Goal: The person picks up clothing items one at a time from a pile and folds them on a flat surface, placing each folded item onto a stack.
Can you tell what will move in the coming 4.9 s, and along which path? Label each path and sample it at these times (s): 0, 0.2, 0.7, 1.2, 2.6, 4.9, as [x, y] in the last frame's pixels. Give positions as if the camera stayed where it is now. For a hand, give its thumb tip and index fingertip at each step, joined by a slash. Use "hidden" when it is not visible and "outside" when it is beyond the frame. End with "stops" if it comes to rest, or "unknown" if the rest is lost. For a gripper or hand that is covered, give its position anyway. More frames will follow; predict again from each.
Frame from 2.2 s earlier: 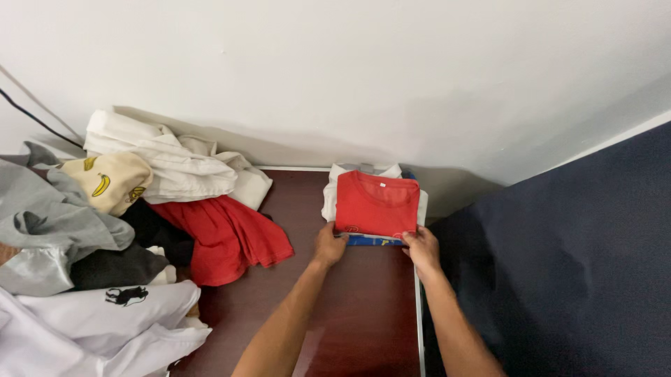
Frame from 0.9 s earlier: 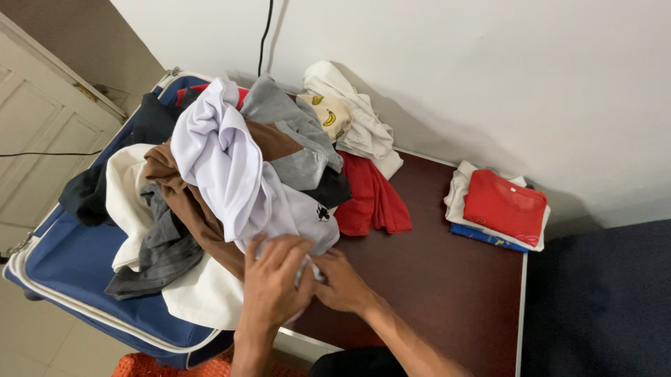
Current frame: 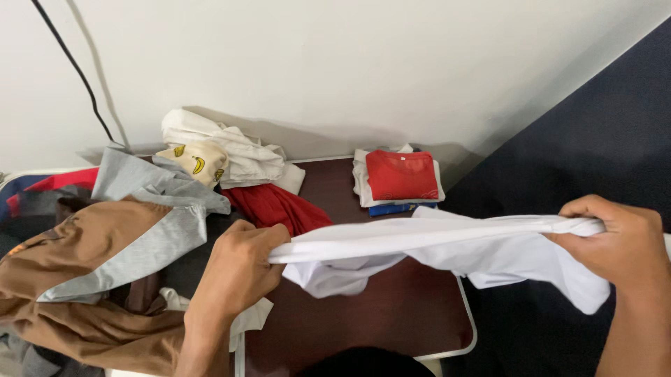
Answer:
white polo shirt: [440, 246] [425, 225] [423, 273] [415, 265] [406, 268] [425, 323]
left hand: [282, 257]/[283, 248] [272, 233]/[277, 225] [298, 365]/[302, 367] [275, 283]/[279, 279] [452, 211]/[453, 217] [248, 362]/[267, 332]
right hand: [541, 229]/[554, 210] [568, 219]/[567, 204] [638, 212]/[630, 214] [597, 149]/[586, 139] [372, 347]/[375, 337] unknown

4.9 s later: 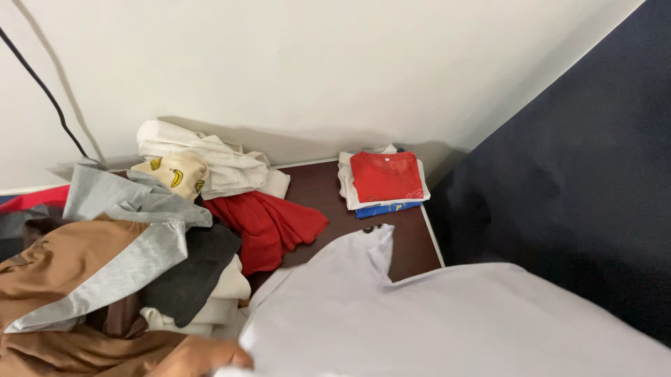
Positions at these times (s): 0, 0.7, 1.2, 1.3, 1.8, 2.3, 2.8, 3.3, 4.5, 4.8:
white polo shirt: [419, 319] [424, 238] [380, 177] [378, 218] [360, 271] [367, 275] [360, 278] [352, 274] [352, 252] [349, 255]
left hand: [234, 376]/[253, 344] [161, 148]/[161, 136] [118, 269]/[115, 256] [164, 334]/[165, 321] outside [293, 300]/[285, 285] [287, 260]/[275, 236] [293, 369]/[288, 367] [252, 272]/[252, 265] [276, 303]/[255, 291]

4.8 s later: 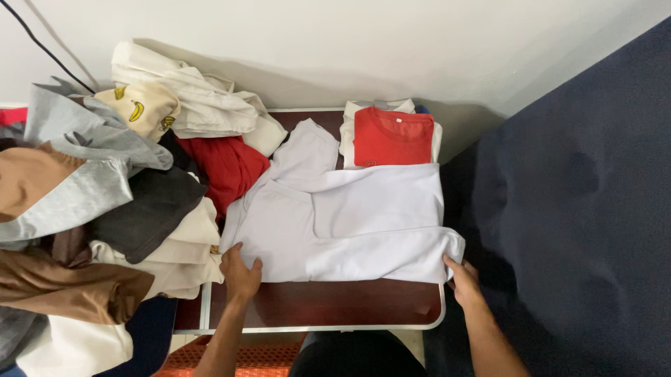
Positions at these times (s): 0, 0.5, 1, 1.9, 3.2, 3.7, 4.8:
white polo shirt: [341, 222] [342, 222] [335, 252] [334, 262] [343, 238] [345, 219] [334, 237]
left hand: [258, 259]/[239, 244] [243, 271]/[229, 270] [210, 322]/[208, 325] [227, 322]/[209, 321] [279, 147]/[286, 141] [270, 216]/[280, 207] [271, 259]/[249, 233]
right hand: [447, 255]/[449, 252] [480, 262]/[480, 255] [476, 276]/[476, 272] [471, 284]/[474, 289] [461, 195]/[469, 195] [473, 212]/[476, 208] [442, 228]/[445, 232]

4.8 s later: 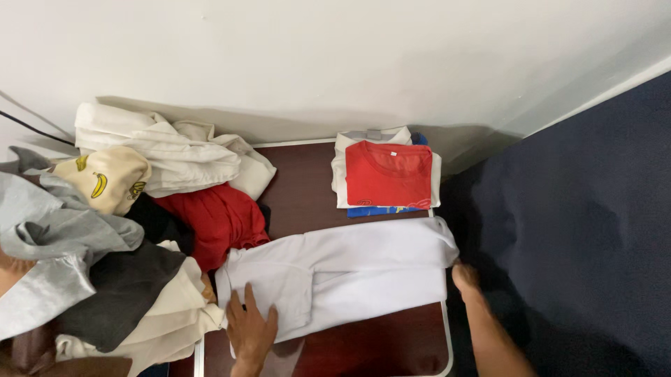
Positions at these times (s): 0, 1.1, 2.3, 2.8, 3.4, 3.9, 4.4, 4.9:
white polo shirt: [335, 278] [335, 295] [334, 293] [341, 295] [316, 300] [313, 303] [313, 298] [364, 268]
left hand: [270, 309]/[246, 283] [266, 333]/[239, 316] [268, 333]/[242, 317] [269, 336]/[241, 319] [268, 339]/[241, 321] [341, 297]/[333, 272] [374, 252]/[377, 246] [419, 213]/[436, 201]
right hand: [452, 257]/[455, 260] [459, 211]/[455, 214] [456, 258]/[435, 275] [473, 269]/[466, 263] [372, 307]/[368, 293] [363, 323]/[369, 306] [405, 304]/[417, 300] [447, 271]/[454, 273]

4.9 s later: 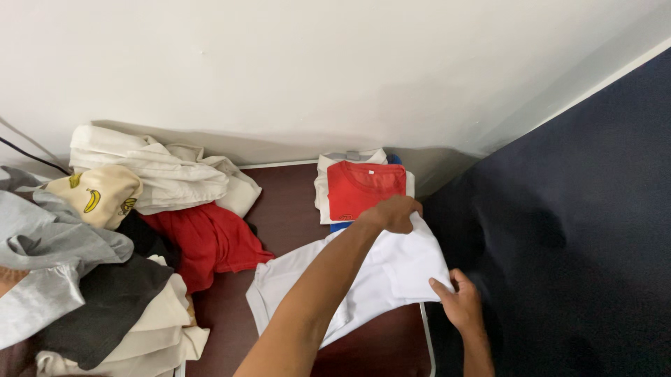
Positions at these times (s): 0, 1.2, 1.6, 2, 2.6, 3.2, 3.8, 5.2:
white polo shirt: [351, 281] [329, 291] [342, 292] [379, 281] [365, 284] [363, 286] [349, 313] [354, 299]
left hand: [403, 227]/[419, 215] [369, 240]/[375, 236] [370, 231]/[370, 230] [369, 226]/[379, 224] [316, 270]/[324, 257] [337, 268]/[340, 257] [292, 307]/[302, 291] [320, 283]/[303, 284]
right hand: [430, 282]/[437, 284] [377, 293]/[392, 287] [398, 296]/[400, 294] [428, 293]/[434, 288] [364, 339]/[369, 332] [384, 309]/[391, 299] [401, 328]/[399, 318] [391, 291]/[405, 299]

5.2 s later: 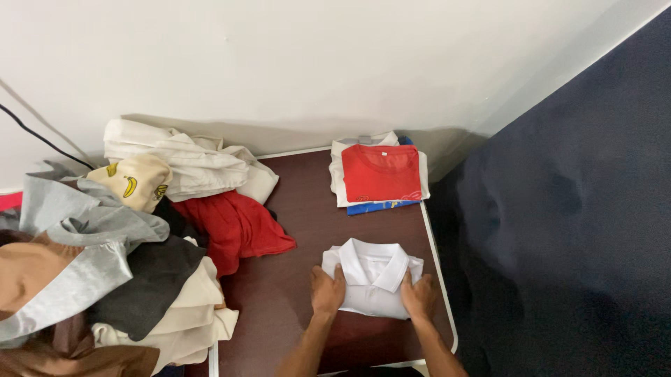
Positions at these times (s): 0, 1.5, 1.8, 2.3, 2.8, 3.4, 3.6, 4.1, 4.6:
white polo shirt: [372, 279] [387, 167] stops
brown and grey garment: [52, 288] [52, 288] [52, 288] [52, 288] [128, 322] [315, 312] [313, 301] [298, 295] [286, 293]
left hand: [338, 265]/[321, 269] [328, 193]/[335, 203] [338, 250]/[340, 249] [196, 316]/[191, 306] outside/[29, 353] [293, 307]/[283, 311] [257, 277]/[256, 278] [215, 277]/[216, 275] [285, 359]/[279, 298]
right hand: [407, 270]/[422, 278] [440, 189]/[439, 196] [426, 224]/[430, 224] [134, 265]/[147, 230] [239, 310]/[231, 306] [330, 325]/[335, 295] [362, 322]/[365, 306] [379, 274]/[375, 260] [296, 324]/[310, 313]

